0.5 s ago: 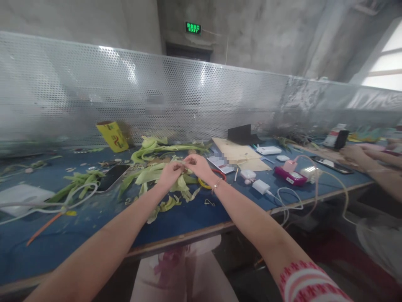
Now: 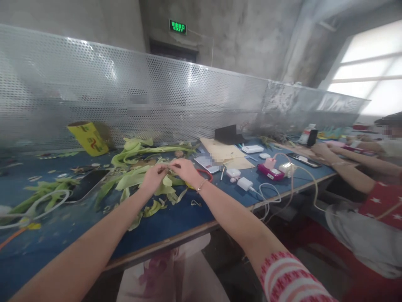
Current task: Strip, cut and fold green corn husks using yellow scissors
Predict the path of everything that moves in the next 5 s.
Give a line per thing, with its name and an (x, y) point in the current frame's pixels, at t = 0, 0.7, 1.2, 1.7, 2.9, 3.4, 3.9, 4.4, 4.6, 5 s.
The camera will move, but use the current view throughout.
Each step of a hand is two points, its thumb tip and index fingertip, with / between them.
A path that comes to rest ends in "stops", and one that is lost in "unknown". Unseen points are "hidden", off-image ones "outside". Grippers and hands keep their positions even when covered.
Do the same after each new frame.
pale green corn husk piece: (168, 169) (167, 170) (170, 171) (164, 175) (159, 177) (161, 175) (162, 173) (168, 168) stops
left hand: (170, 170)/(170, 171) (168, 168)/(167, 169) (170, 170)/(169, 172) (170, 170)/(167, 171) (169, 169)/(165, 169) (167, 173)/(166, 168) (162, 174)/(167, 170) (162, 173)/(168, 169) (164, 172)/(168, 168) (165, 173)/(167, 169)

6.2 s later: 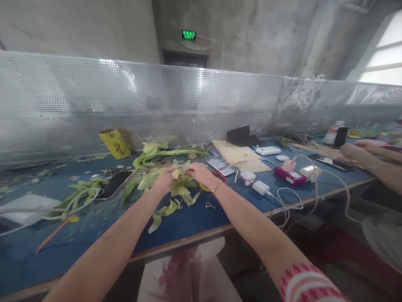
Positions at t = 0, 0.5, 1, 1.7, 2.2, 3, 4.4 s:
pale green corn husk piece: (177, 174) (183, 173) (183, 175) (174, 163) (170, 164) (171, 160) (158, 156)
scissors with yellow and red handles: (210, 180) (210, 180) (210, 180) (210, 180) (210, 180) (204, 179) (205, 149)
left hand: (184, 173)/(180, 173) (186, 172)/(180, 179) (181, 168)/(180, 175) (172, 163)/(174, 170) (164, 163)/(166, 169) (173, 170)/(171, 166) (162, 166)/(157, 164)
right hand: (188, 172)/(184, 175) (187, 176)/(187, 181) (183, 173)/(184, 177) (179, 171)/(180, 177) (173, 179)/(178, 184) (207, 183)/(208, 180) (208, 159)/(209, 153)

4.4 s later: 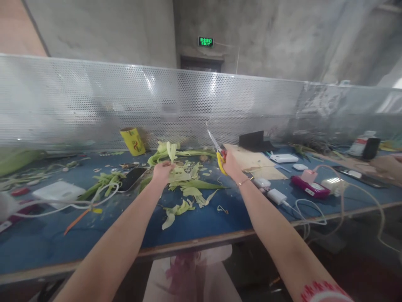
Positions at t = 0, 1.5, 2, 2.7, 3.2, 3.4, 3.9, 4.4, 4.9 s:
pale green corn husk piece: (172, 154) (173, 151) (172, 152) (173, 151) (174, 150) (169, 149) (166, 150) (163, 151) (161, 153)
scissors with yellow and red handles: (218, 151) (197, 171) (197, 170) (194, 169) (195, 170) (196, 168) (199, 168) stops
left hand: (176, 165)/(171, 163) (179, 160)/(178, 159) (179, 159)/(178, 159) (178, 160)/(177, 159) (179, 159)/(178, 159) (177, 158)/(175, 157) (175, 159)/(170, 159) (176, 159)/(169, 159) (168, 155)/(169, 156)
right hand: (221, 162)/(222, 156) (199, 176)/(202, 169) (200, 176)/(202, 171) (197, 177)/(200, 175) (198, 178)/(200, 176) (198, 177)/(201, 174) (201, 175)/(203, 169) (199, 177)/(202, 166) (201, 178)/(202, 171)

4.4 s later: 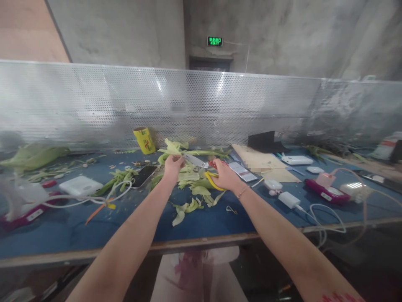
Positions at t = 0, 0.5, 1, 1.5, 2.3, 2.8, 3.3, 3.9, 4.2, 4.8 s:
pale green corn husk piece: (174, 149) (172, 151) (173, 152) (174, 152) (175, 153) (176, 155) (176, 155) (177, 157) (177, 156) (184, 150)
scissors with yellow and red handles: (207, 168) (207, 169) (208, 169) (207, 168) (208, 168) (207, 166) (206, 166) (216, 160) (219, 170) (215, 174)
left hand: (186, 157)/(179, 157) (178, 153)/(179, 155) (178, 154)/(181, 153) (182, 155)/(184, 154) (184, 156)/(186, 154) (184, 156)/(186, 154) (183, 156)/(186, 153) (187, 156)/(187, 157) (191, 156)/(190, 160) (192, 156)/(190, 158)
right hand: (208, 175)/(211, 165) (210, 177)/(211, 170) (210, 176)/(211, 169) (209, 176)/(211, 169) (210, 175)/(211, 169) (209, 175)/(211, 166) (209, 173)/(210, 168) (216, 164)/(219, 165) (221, 170)/(225, 173) (216, 175)/(221, 174)

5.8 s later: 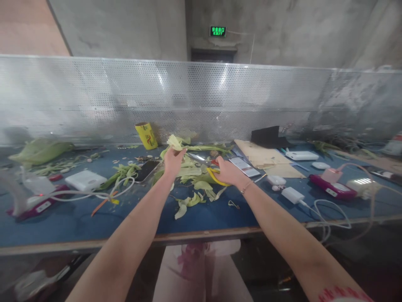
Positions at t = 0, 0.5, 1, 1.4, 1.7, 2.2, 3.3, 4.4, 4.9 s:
pale green corn husk piece: (175, 144) (178, 142) (175, 140) (169, 140) (170, 141) (189, 147) (212, 154) (203, 154) (207, 153)
scissors with yellow and red handles: (209, 164) (208, 166) (207, 166) (208, 169) (214, 168) (216, 174) stops
left hand: (186, 149)/(183, 148) (189, 148)/(185, 148) (187, 147)/(184, 147) (182, 145)/(180, 146) (181, 144)/(179, 147) (198, 153)/(195, 156) (208, 163)/(210, 163) (204, 153)/(205, 156) (208, 157)/(208, 158)
right hand: (212, 172)/(216, 164) (210, 174)/(216, 167) (209, 173)/(215, 169) (212, 172)/(216, 169) (218, 169)/(222, 166) (218, 174)/(223, 174) (213, 156)/(214, 156) (205, 168)/(201, 169) (210, 160)/(211, 155)

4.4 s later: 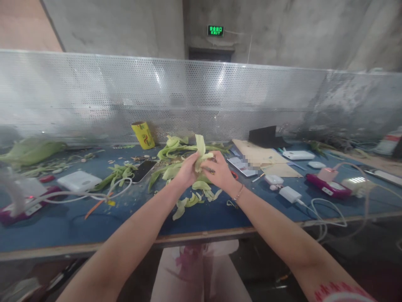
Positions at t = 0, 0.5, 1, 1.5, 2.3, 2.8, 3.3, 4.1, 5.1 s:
pale green corn husk piece: (202, 154) (206, 153) (210, 157) (208, 161) (207, 160) (204, 160) (199, 159) stops
left hand: (203, 153)/(203, 156) (206, 156)/(206, 158) (208, 161)/(204, 161) (213, 164)/(209, 163) (211, 164)/(212, 156) (211, 164)/(211, 161) unknown
right hand: (203, 169)/(199, 169) (208, 160)/(209, 155) (214, 152)/(211, 155) (215, 152)/(211, 155) (218, 149)/(213, 153) (216, 151)/(211, 153) (208, 161)/(207, 162) (206, 158)/(210, 161) (206, 166)/(206, 155)

